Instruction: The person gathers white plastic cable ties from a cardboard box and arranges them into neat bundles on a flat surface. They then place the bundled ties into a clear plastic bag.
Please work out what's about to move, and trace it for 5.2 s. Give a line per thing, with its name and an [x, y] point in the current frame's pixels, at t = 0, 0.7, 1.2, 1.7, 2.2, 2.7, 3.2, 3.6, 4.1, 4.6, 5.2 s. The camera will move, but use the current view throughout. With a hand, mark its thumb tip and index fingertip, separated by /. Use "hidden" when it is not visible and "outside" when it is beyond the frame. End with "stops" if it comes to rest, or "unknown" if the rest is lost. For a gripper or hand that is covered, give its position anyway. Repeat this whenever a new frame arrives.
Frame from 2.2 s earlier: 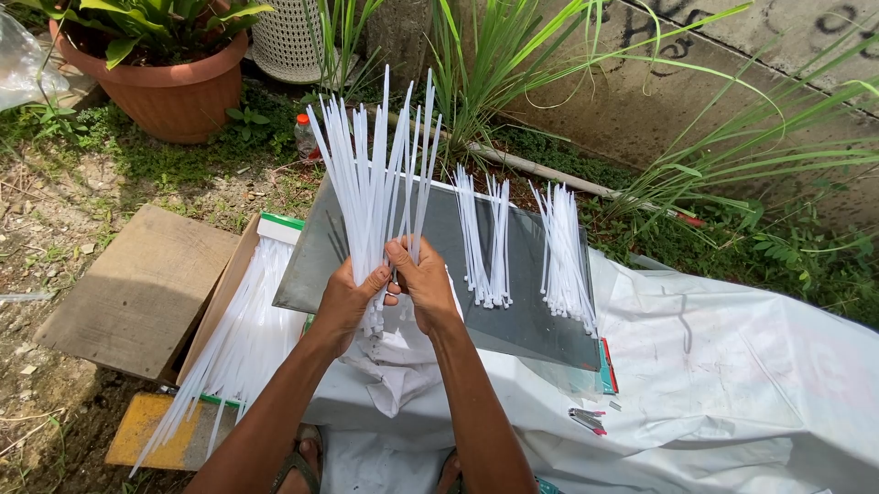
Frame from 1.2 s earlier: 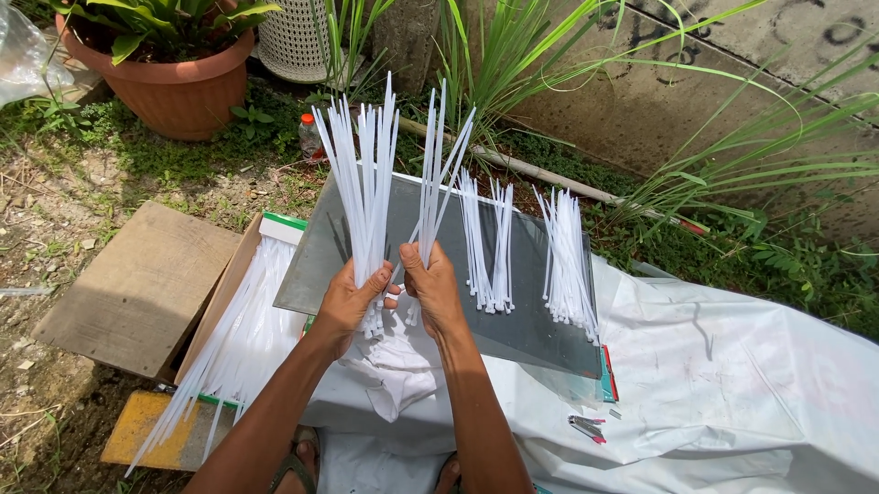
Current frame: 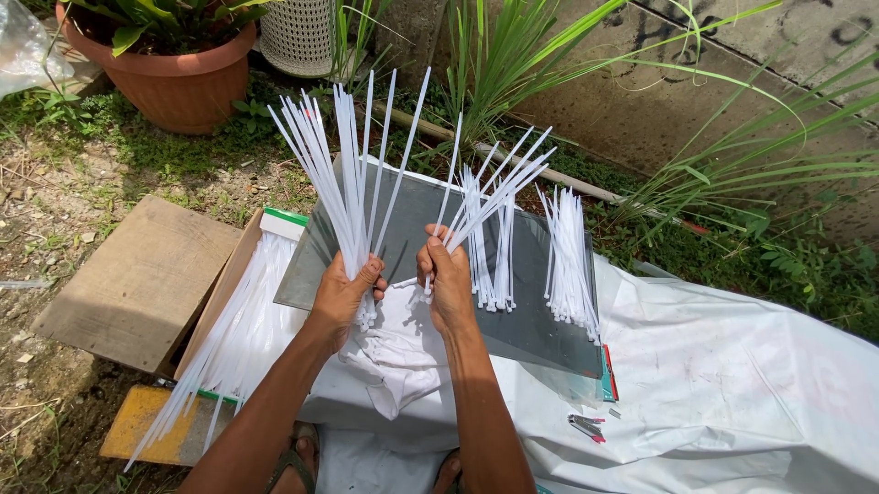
large bunch of white cable ties: [349, 217] [368, 217] [352, 218] [363, 218] [351, 215] [337, 214] [390, 263] [384, 281] [334, 234] [345, 235] [341, 223]
small bundle of white cable ties: [463, 224] [442, 210] [456, 220] [421, 218] [436, 211] [447, 206] [472, 193] [448, 225] [439, 232] stops
left hand: [378, 254]/[376, 260] [387, 257]/[393, 267] [376, 256]/[378, 258] [388, 263]/[386, 266] [381, 257]/[381, 257] [373, 251]/[368, 255] [402, 310]/[397, 307] [390, 335]/[387, 333] [363, 278]/[366, 289] [370, 274]/[373, 284] [362, 262]/[373, 269]
right hand: [432, 235]/[428, 230] [423, 232]/[414, 244] [428, 236]/[426, 230] [393, 246]/[396, 246] [407, 237]/[406, 237] [427, 229]/[419, 240] [455, 212]/[458, 211] [448, 234]/[455, 232] [435, 249]/[444, 246] [429, 249]/[445, 229] [396, 229]/[388, 242]

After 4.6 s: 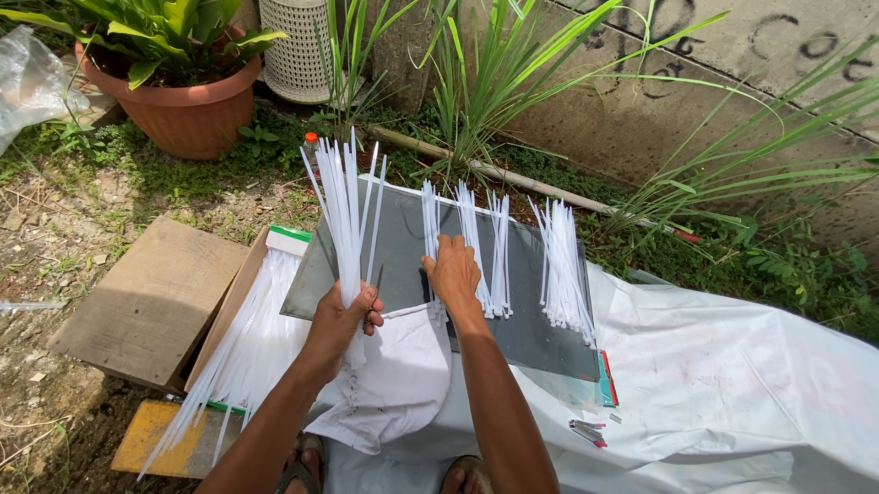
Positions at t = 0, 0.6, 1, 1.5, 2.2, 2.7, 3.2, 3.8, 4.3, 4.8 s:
large bunch of white cable ties: [346, 247] [342, 237] [325, 228] [333, 233] [313, 234] [311, 232] [307, 229] [322, 224] [308, 234] [330, 232]
small bundle of white cable ties: hidden [405, 230] [433, 233] [384, 235] [405, 225] [418, 226] [432, 233] [429, 223] [425, 222] [405, 223]
left hand: [370, 283]/[373, 293] [362, 272]/[373, 280] [348, 268]/[358, 264] [362, 272]/[365, 276] [350, 265]/[354, 266] [350, 264]/[352, 269] [343, 262]/[355, 266] [346, 263]/[354, 259] [351, 260]/[356, 262] [361, 265]/[365, 279]
right hand: [427, 260]/[441, 241] [394, 240]/[387, 253] [428, 234]/[415, 232] [357, 260]/[360, 259] [394, 238]/[390, 236] [402, 237]/[395, 243] [416, 235]/[418, 232] [416, 231]/[401, 248] [406, 234]/[400, 243] [382, 245]/[381, 249]

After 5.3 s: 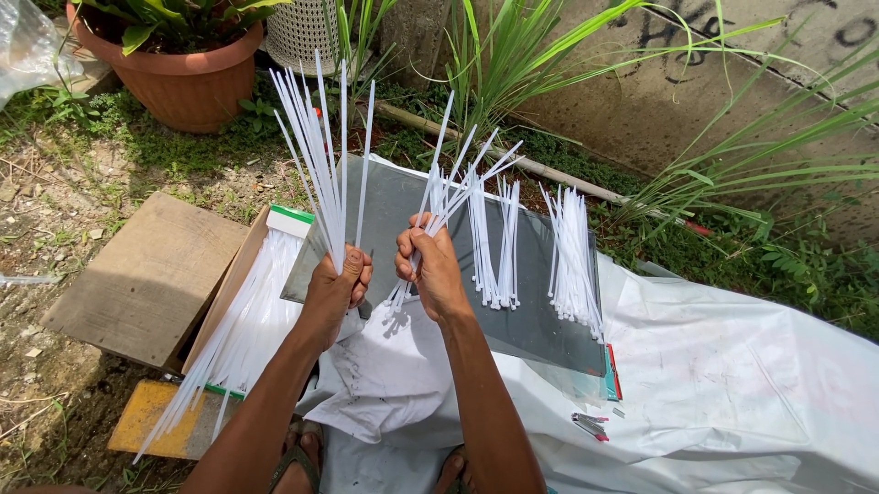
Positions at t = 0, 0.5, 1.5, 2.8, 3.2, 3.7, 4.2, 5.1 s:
large bunch of white cable ties: [331, 209] [346, 213] [341, 216] [322, 221] [357, 222] [340, 217] [356, 221] [235, 206]
small bundle of white cable ties: [435, 220] [428, 199] [421, 206] [453, 214] [407, 206] [448, 207] [404, 207] [428, 176]
left hand: [356, 245]/[370, 263] [365, 248]/[381, 264] [364, 251]/[383, 261] [354, 249]/[361, 258] [380, 259]/[386, 270] [360, 251]/[380, 264] [370, 255]/[388, 269] [282, 229]/[308, 229]
right hand: [414, 228]/[412, 220] [410, 221]/[404, 228] [400, 220]/[397, 232] [434, 213]/[428, 215] [381, 233]/[387, 234] [424, 212]/[417, 212] [379, 225]/[381, 232] [406, 185]/[397, 180]

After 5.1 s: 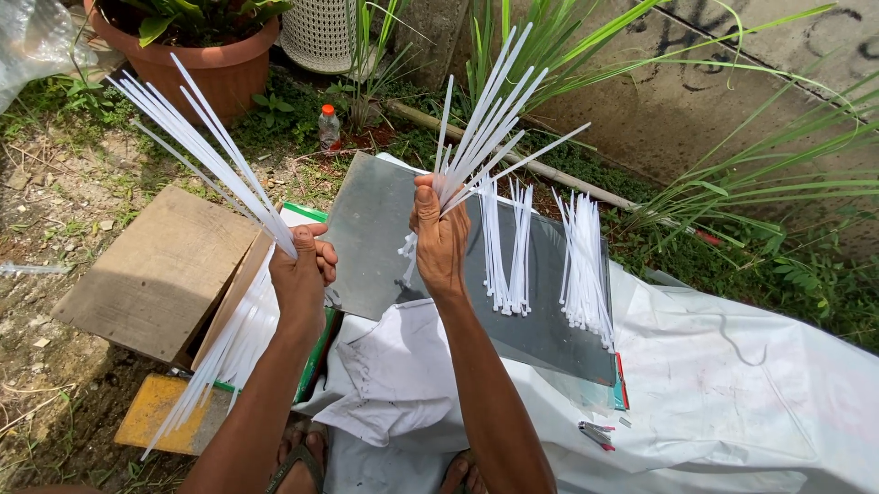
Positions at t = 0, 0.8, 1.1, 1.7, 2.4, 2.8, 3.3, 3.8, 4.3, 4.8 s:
large bunch of white cable ties: [254, 203] [278, 200] [322, 204] [329, 217] [343, 218] [345, 216] [341, 212] [349, 217] [341, 212] [352, 220]
small bundle of white cable ties: [450, 181] [419, 212] [418, 225] [412, 232] stops
left hand: [299, 228]/[325, 229] [315, 229]/[338, 238] [343, 237]/[356, 248] [344, 243]/[356, 248] [351, 245]/[366, 250] [357, 246]/[371, 253] [349, 243]/[365, 251] [360, 245]/[370, 252] [349, 244]/[364, 245] [371, 252]/[374, 253]
right hand: [427, 189]/[417, 184] [409, 233]/[414, 233] [416, 248]/[421, 238] [404, 237]/[415, 228] [391, 224]/[383, 233] [383, 225]/[383, 223] [412, 222]/[413, 216] [367, 230]/[366, 231] [404, 218]/[400, 200] [379, 225]/[378, 233]

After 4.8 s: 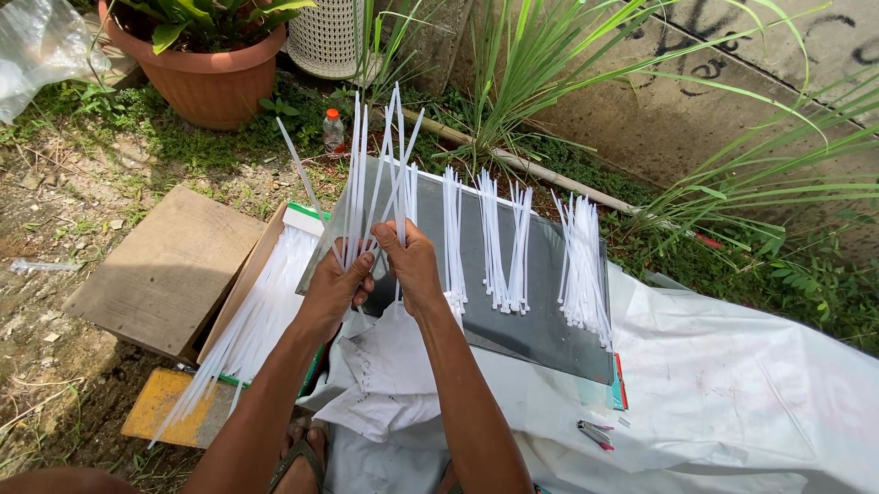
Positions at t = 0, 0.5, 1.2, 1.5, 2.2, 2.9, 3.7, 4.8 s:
large bunch of white cable ties: [352, 220] [334, 217] [346, 217] [345, 216] [420, 209] [412, 202] [401, 202] [411, 198]
left hand: [371, 251]/[373, 252] [348, 239]/[356, 247] [352, 242]/[370, 249] [347, 240]/[368, 240] [351, 242]/[365, 248] [354, 242]/[374, 247] [364, 247]/[388, 265] [368, 253]/[393, 275]
right hand: [378, 224]/[377, 232] [397, 215]/[389, 225] [407, 212]/[406, 218] [413, 214]/[409, 204] [411, 212]/[404, 218] [396, 215]/[388, 225] [375, 219]/[378, 228] [397, 213]/[386, 224]

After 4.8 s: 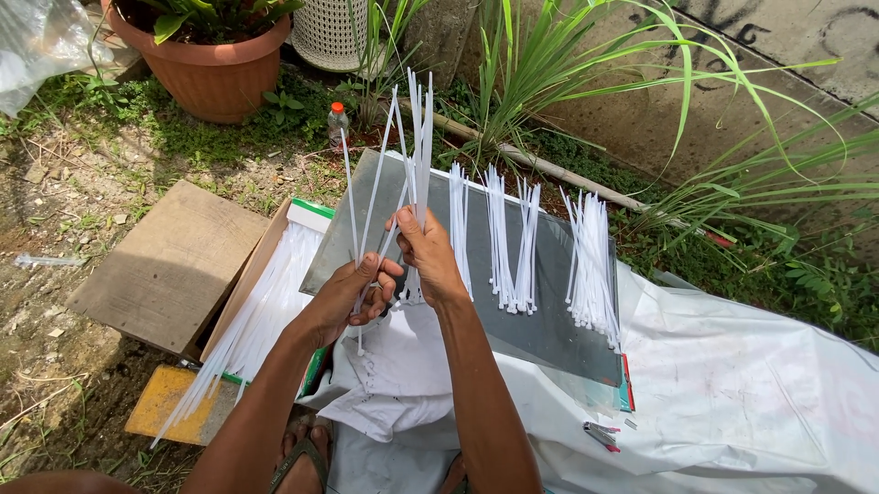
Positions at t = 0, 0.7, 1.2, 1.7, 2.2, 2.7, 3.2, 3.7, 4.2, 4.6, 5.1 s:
large bunch of white cable ties: [418, 195] [432, 205] [476, 179] [392, 219] [387, 227] [377, 231] [380, 231] [376, 229] [378, 229] [364, 228] [334, 223]
left hand: [373, 250]/[399, 272] [364, 244]/[378, 254] [357, 275]/[349, 267] [388, 358]/[384, 315] [406, 354]/[400, 352] [361, 261]/[362, 250] [373, 248]/[370, 243] [382, 260]/[369, 242] [387, 261]/[361, 235] [369, 250]/[346, 227] [333, 237]/[320, 228]
right hand: [403, 210]/[392, 220] [406, 208]/[402, 208] [456, 172]/[445, 179] [385, 211]/[390, 216] [387, 230]/[392, 226] [389, 222]/[394, 209] [392, 246]/[393, 232] [393, 249]/[389, 230] [402, 250]/[401, 226] [414, 237]/[409, 215] [399, 252]/[392, 232]

